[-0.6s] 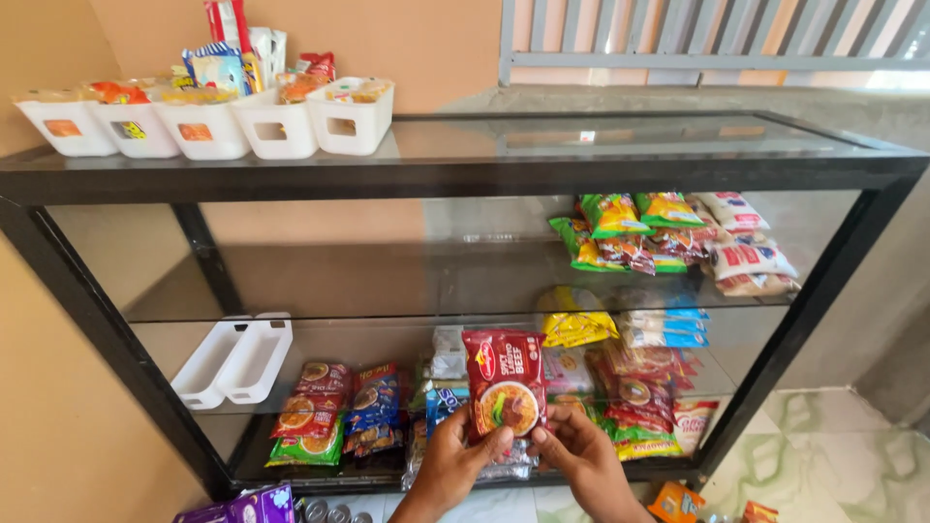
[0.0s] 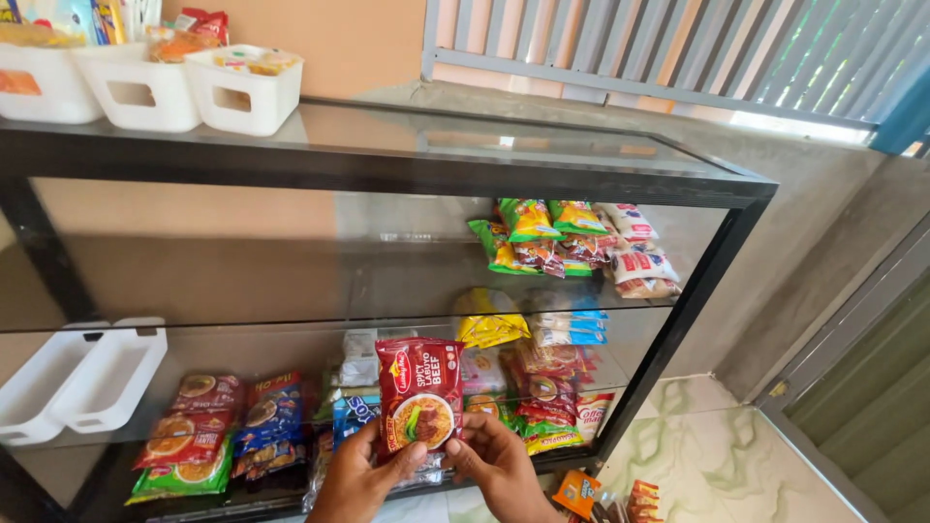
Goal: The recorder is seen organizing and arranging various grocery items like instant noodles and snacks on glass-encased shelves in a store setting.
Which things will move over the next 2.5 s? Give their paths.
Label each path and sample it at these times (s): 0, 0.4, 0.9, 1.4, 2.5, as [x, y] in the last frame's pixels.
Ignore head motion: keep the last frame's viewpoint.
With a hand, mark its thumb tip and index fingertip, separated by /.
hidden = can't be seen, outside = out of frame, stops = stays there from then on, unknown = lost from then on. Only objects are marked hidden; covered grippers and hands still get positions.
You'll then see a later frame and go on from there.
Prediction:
red spicy beef instant noodle packet: [420, 394] [427, 403] [443, 433] [442, 434] [427, 425]
left hand: [421, 447]/[418, 423] [416, 449]/[416, 419] [422, 466]/[426, 438] [413, 471]/[415, 422] [402, 442]/[391, 416]
right hand: [455, 444]/[452, 422] [446, 448]/[451, 413] [486, 413]/[479, 401] [489, 414]/[482, 397] [497, 418]/[473, 425]

